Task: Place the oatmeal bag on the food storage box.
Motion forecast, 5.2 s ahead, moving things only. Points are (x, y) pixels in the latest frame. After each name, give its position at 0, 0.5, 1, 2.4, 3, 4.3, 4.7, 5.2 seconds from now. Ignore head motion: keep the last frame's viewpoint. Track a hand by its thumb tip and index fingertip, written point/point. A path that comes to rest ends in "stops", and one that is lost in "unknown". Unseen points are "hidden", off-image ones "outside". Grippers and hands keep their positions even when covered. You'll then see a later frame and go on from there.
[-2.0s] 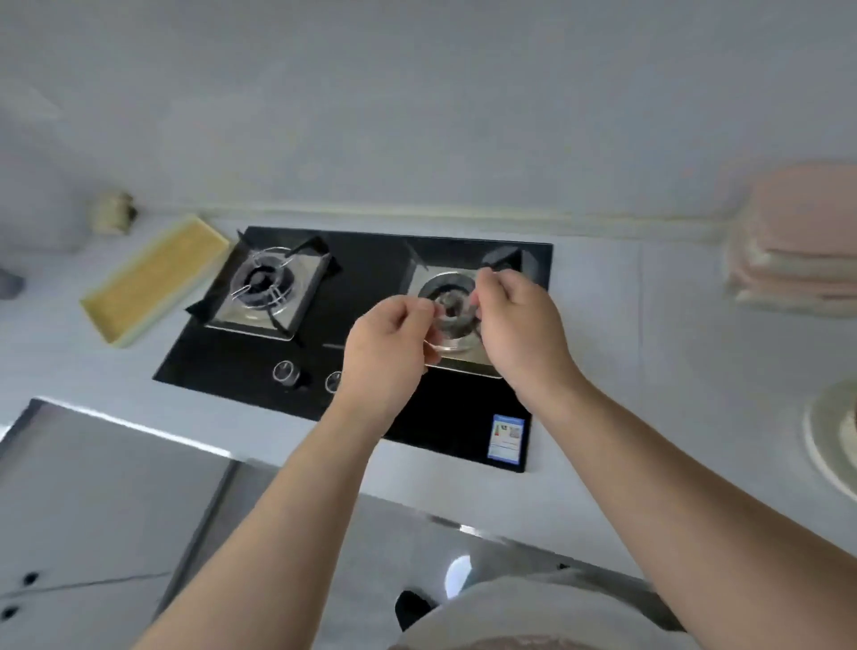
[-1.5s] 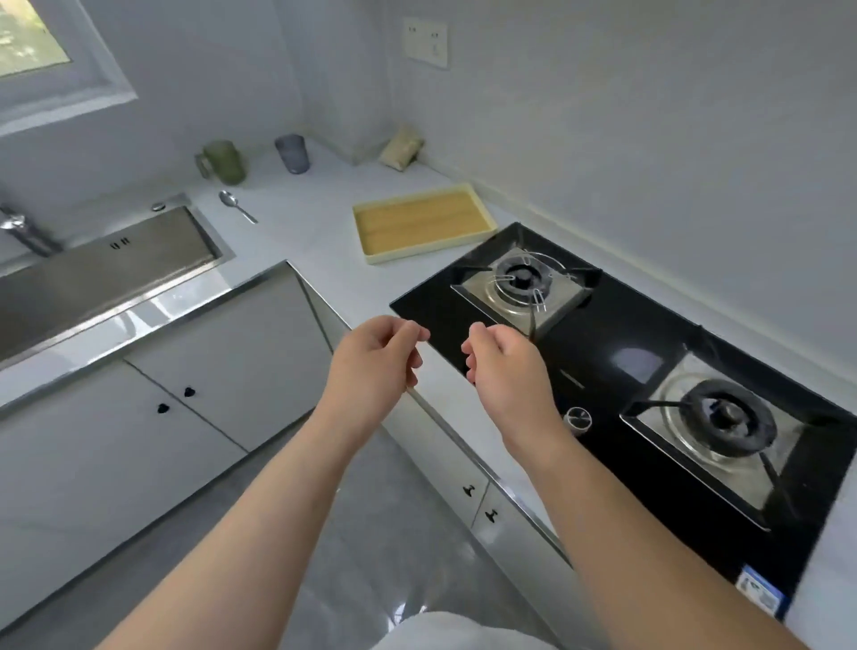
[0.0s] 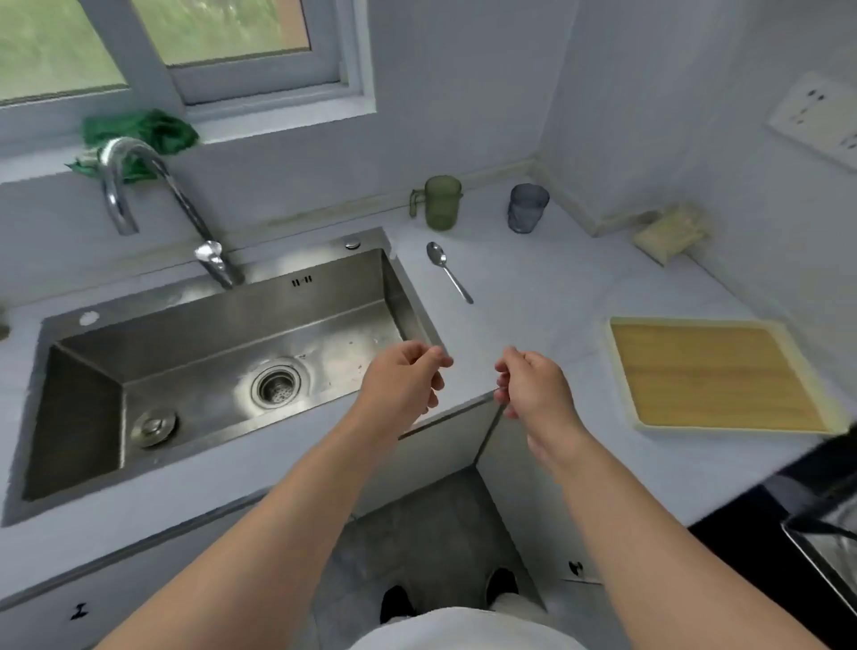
clear zip bag of oatmeal: (671, 233) (671, 233) (673, 231) (73, 443) outside outside outside outside
left hand: (433, 351)/(450, 364) (572, 282)/(583, 295) (570, 278)/(581, 288) outside outside outside outside outside
right hand: (512, 349)/(496, 368) (661, 270)/(661, 278) (667, 211)/(678, 238) outside/(6, 456) outside outside outside outside

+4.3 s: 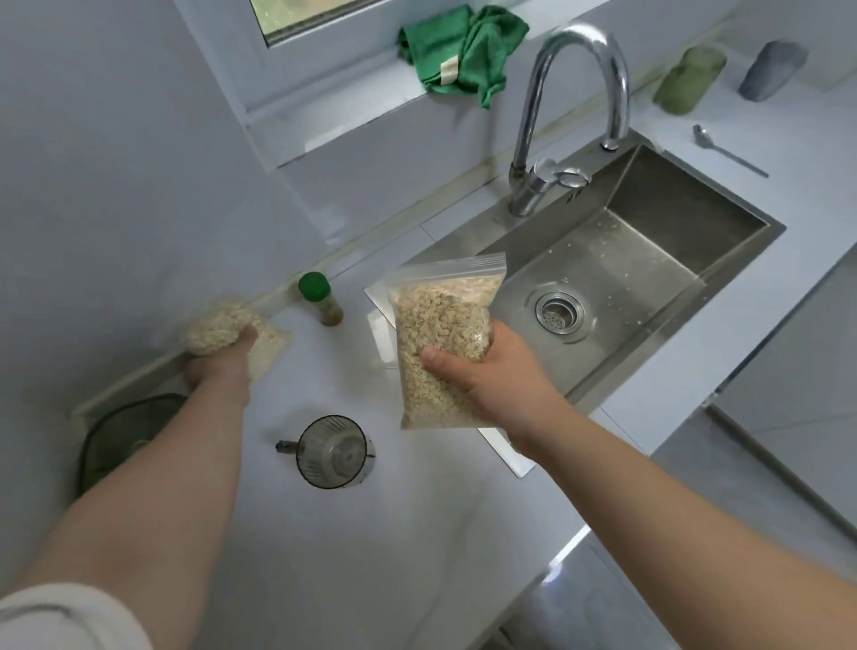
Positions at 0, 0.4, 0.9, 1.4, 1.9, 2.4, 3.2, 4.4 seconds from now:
clear zip bag of oatmeal: (445, 343) (547, 331) outside hidden hidden hidden hidden hidden
clear zip bag of oatmeal: (230, 331) (184, 274) outside hidden hidden hidden hidden outside
left hand: (257, 314)/(208, 359) (247, 282)/(189, 284) outside/(846, 265) unknown
right hand: (420, 356)/(437, 330) (509, 340)/(526, 312) outside unknown

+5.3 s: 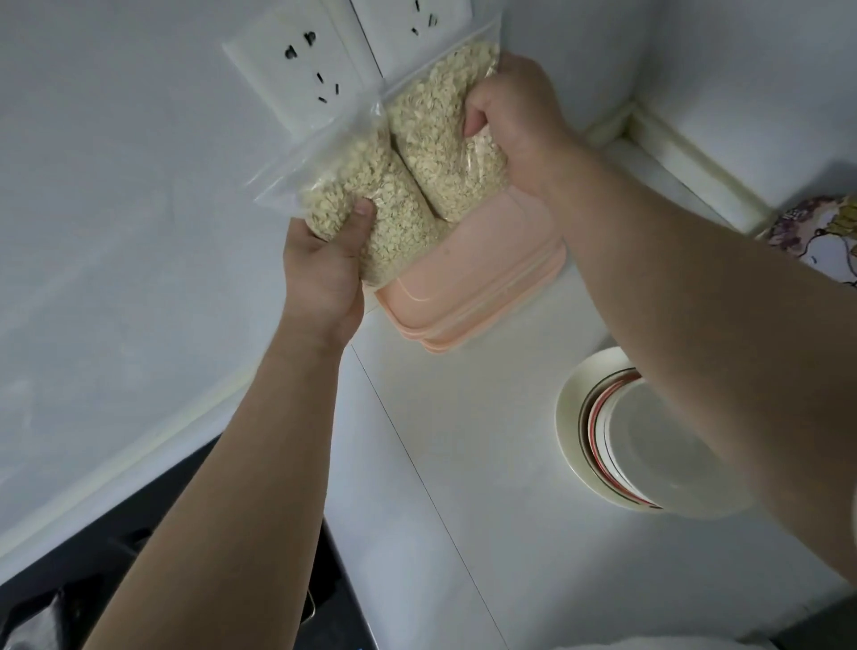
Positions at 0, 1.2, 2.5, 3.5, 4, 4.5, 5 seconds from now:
clear zip bag of oatmeal: (442, 131) (455, 159) stops
clear zip bag of oatmeal: (364, 201) (371, 228) stops
stack of white bowls and plates: (649, 440) (649, 440) (655, 417) (646, 292) (645, 190) (649, 167) (645, 177)
left hand: (375, 216)/(360, 203) (556, 325)/(577, 299) (518, 337)/(535, 308) (628, 288)/(601, 331) (619, 196)/(592, 241) (611, 187)/(601, 224) (462, 393)/(468, 390)
right hand: (468, 142)/(478, 118) (818, 372)/(764, 387) (679, 461)/(674, 442) (703, 320)/(649, 323) (654, 214)/(624, 233) (673, 188)/(638, 210) (570, 298)/(554, 318)

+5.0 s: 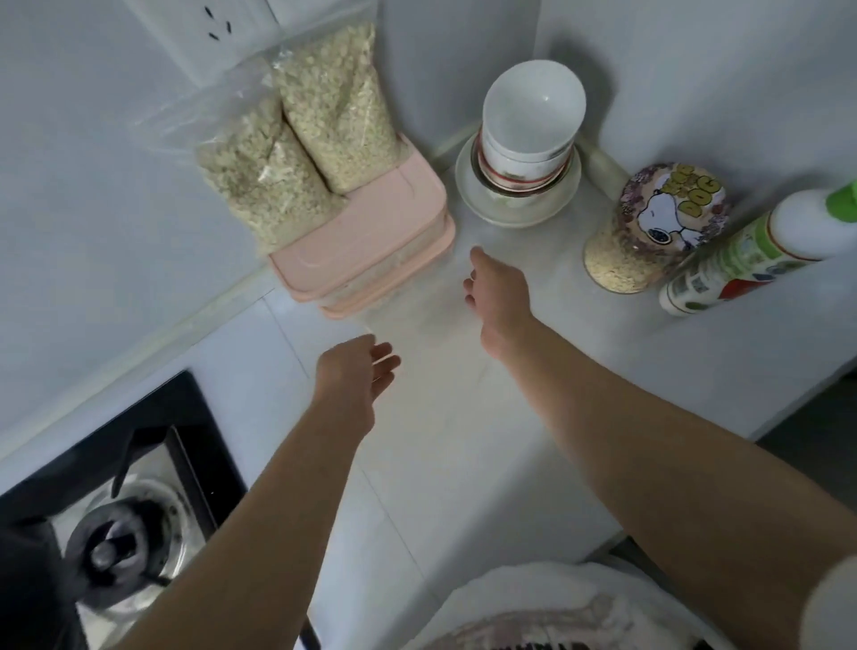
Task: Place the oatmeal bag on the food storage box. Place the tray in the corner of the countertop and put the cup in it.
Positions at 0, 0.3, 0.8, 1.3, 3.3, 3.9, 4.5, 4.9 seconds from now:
stacked pink-lidded food storage boxes: (368, 230) (368, 230) (379, 225) (400, 212) hidden hidden hidden hidden
left hand: (375, 343)/(382, 343) (241, 263)/(297, 297) (259, 214)/(320, 242) (280, 195)/(337, 229) unknown
right hand: (470, 254)/(457, 272) (420, 231)/(425, 267) (403, 208)/(413, 245) (422, 193)/(431, 230) unknown

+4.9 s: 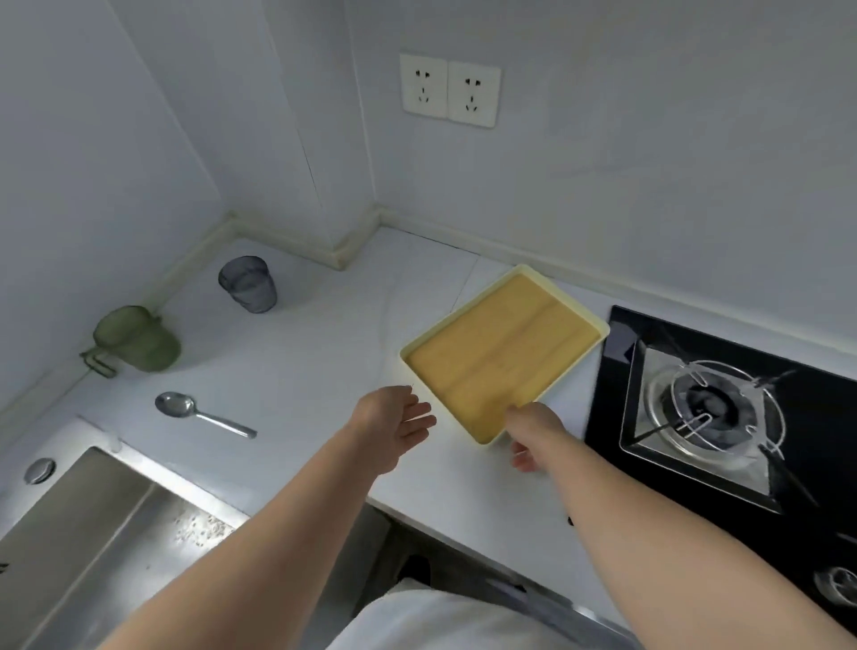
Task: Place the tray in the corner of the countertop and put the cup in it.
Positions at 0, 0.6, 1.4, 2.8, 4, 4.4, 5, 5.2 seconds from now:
wood-pattern tray with cream rim: (505, 351) (501, 354) (506, 301) outside outside outside outside outside
left hand: (409, 396)/(420, 406) (411, 372)/(414, 386) (433, 323)/(431, 300) outside outside outside outside outside
right hand: (512, 413)/(510, 429) (514, 417)/(503, 426) (528, 339)/(538, 337) unknown

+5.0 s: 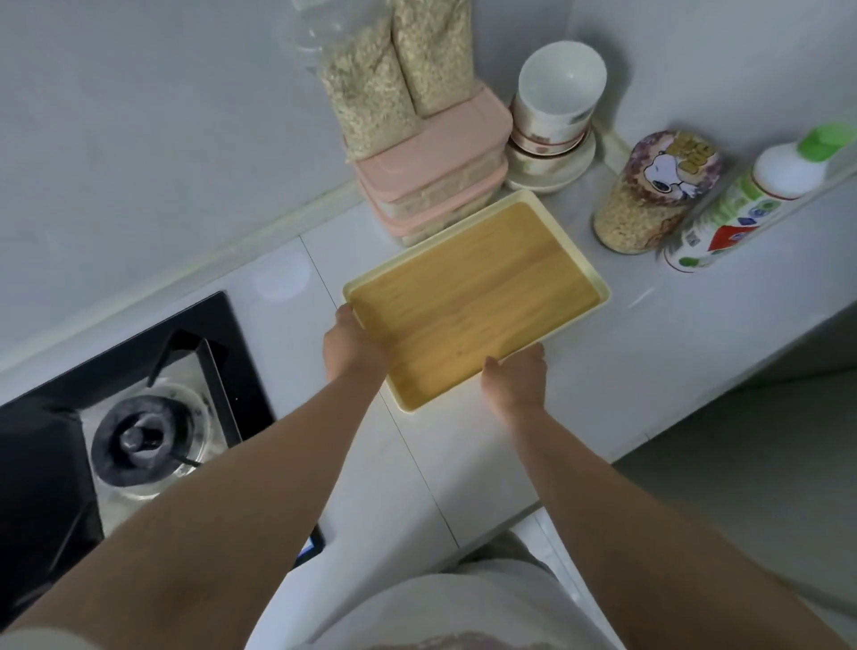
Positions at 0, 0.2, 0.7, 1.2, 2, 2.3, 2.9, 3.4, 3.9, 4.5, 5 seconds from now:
left hand: (369, 335)/(359, 313) (368, 337)/(356, 312) (285, 405)/(295, 397) outside outside unknown
right hand: (494, 356)/(537, 351) (490, 357)/(538, 351) (342, 360)/(343, 371) outside outside outside unknown

